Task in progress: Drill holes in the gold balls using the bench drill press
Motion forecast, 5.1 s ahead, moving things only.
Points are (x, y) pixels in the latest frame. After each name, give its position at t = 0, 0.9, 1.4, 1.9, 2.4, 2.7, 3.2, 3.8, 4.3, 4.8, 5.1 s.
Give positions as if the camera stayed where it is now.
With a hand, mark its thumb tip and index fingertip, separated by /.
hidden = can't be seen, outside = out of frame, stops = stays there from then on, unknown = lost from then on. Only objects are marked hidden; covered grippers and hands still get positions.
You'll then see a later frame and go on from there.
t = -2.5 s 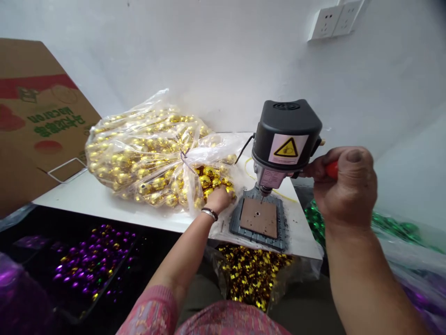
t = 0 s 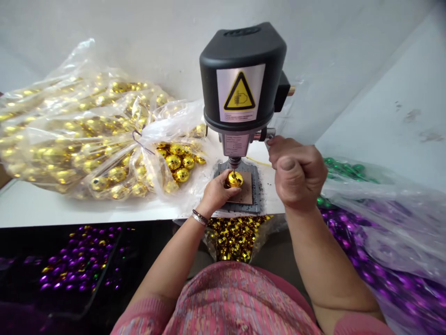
drill press lever with red knob: (287, 167) (293, 145) (300, 115) (297, 126) (295, 132) (298, 131) (305, 84) (305, 114) (293, 166) (283, 174) (283, 175)
shiny gold ball: hidden hidden hidden hidden (199, 173) (213, 176) (228, 177) (235, 179) stops
left hand: (239, 189)/(234, 170) (239, 191)/(234, 172) (229, 234)/(230, 210) (186, 178)/(184, 169) (204, 174)/(198, 166) (215, 176)/(213, 169) (233, 181)/(227, 170) (239, 188)/(232, 169) stops
right hand: (283, 160)/(275, 167) (311, 118)/(288, 141) (337, 51)/(300, 103) (324, 88)/(300, 115) (319, 99)/(296, 120) (321, 98)/(292, 119) outside/(303, 73) (324, 60)/(303, 107) (287, 162)/(275, 168) (275, 171)/(270, 171) (278, 172)/(272, 172)

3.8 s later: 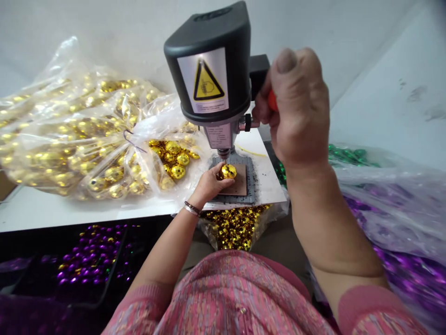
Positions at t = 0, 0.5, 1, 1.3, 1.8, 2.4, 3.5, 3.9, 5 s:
drill press lever with red knob: (275, 100) (270, 154) (264, 164) (263, 165) (269, 127) (270, 118) (269, 123) (270, 124) (269, 130)
shiny gold ball: hidden hidden hidden hidden hidden hidden (208, 174) (218, 173) (230, 173)
left hand: (233, 180)/(226, 162) (233, 181)/(228, 163) (233, 181)/(228, 164) (233, 181)/(228, 164) (233, 183)/(227, 165) (208, 195)/(209, 181) (211, 178)/(211, 166) (222, 180)/(215, 166) (231, 182)/(228, 163)
right hand: (281, 41)/(276, 93) (263, 151)/(255, 158) (256, 161)/(252, 161) (259, 161)/(254, 163) (279, 104)/(268, 130) (283, 73)/(272, 107) (277, 96)/(268, 111) (279, 96)/(266, 113) (277, 102)/(266, 118)

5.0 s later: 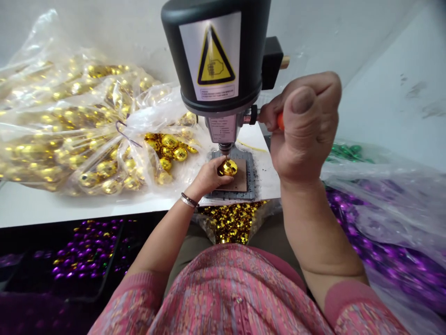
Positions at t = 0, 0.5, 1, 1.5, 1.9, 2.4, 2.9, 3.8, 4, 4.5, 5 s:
drill press lever with red knob: (283, 122) (277, 144) (269, 159) (264, 167) (287, 79) (289, 82) (290, 97) (291, 33) (292, 36) (293, 71) (273, 153)
shiny gold ball: hidden hidden hidden hidden hidden hidden hidden (219, 165) (223, 166) (229, 168) (230, 168)
left hand: (230, 177)/(228, 158) (232, 179)/(227, 156) (231, 179)/(229, 158) (232, 180)/(233, 162) (230, 184)/(229, 162) (214, 196)/(215, 180) (183, 161)/(178, 151) (224, 168)/(216, 160) (227, 173)/(220, 159) (231, 178)/(226, 159) (232, 178)/(226, 159)
right hand: (300, 86)/(278, 108) (298, 116)/(271, 135) (278, 147)/(263, 155) (268, 163)/(262, 168) unknown

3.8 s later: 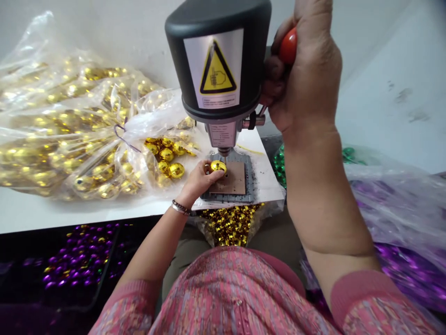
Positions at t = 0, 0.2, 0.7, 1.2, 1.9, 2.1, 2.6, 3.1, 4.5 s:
drill press lever with red knob: (289, 47) (289, 48) (291, 82) (273, 160) (271, 168) (275, 155) (287, 80) (289, 94) (291, 106)
shiny gold ball: (218, 168) (222, 169) (227, 171) (228, 171) (228, 172) (228, 172) (223, 198) hidden hidden
left hand: (223, 171)/(215, 163) (226, 176)/(219, 162) (230, 181)/(224, 162) (231, 181)/(225, 162) (231, 182)/(225, 163) (232, 182)/(226, 164) (227, 209)/(222, 187) (218, 218)/(216, 198) (224, 174)/(219, 165)
right hand: outside/(284, 47) outside/(280, 43) (318, 11)/(285, 77) (282, 157)/(261, 160) (266, 167)/(259, 172) (289, 134)/(268, 147) unknown

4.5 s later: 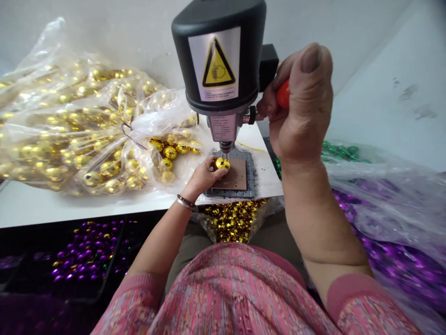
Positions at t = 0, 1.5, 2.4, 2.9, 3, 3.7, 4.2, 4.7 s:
drill press lever with red knob: (285, 95) (265, 152) (284, 61) (281, 64) (282, 64) (284, 75) (282, 79) (284, 83)
shiny gold ball: (222, 165) (230, 167) (221, 177) hidden hidden hidden hidden hidden
shiny gold ball: hidden (195, 153) (195, 153) (195, 153) (196, 152) (190, 184) (189, 202) (214, 173)
left hand: (226, 170)/(221, 161) (233, 177)/(226, 158) (226, 190)/(223, 171) (191, 158)/(194, 153) (197, 155)/(198, 149) (188, 177)/(196, 171) (201, 200)/(201, 186) (225, 172)/(222, 168)
right hand: (322, 18)/(285, 82) (268, 146)/(260, 153) unknown

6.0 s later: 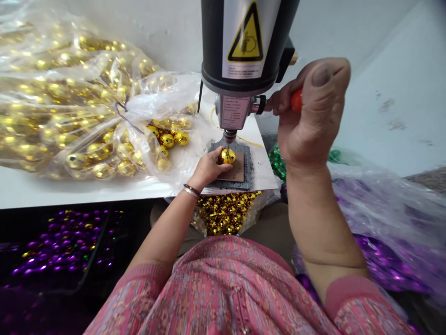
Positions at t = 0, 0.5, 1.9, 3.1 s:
drill press lever with red knob: (298, 100) (296, 106) (273, 148) (303, 79)
shiny gold ball: (227, 157) (228, 158) (228, 159) (206, 189)
left hand: (231, 167)/(227, 147) (231, 169)/(227, 148) (229, 169)/(226, 149) (216, 201)/(207, 172)
right hand: (327, 60)/(294, 91) (322, 69)/(291, 98) (279, 137)/(268, 146) (342, 18)/(307, 66)

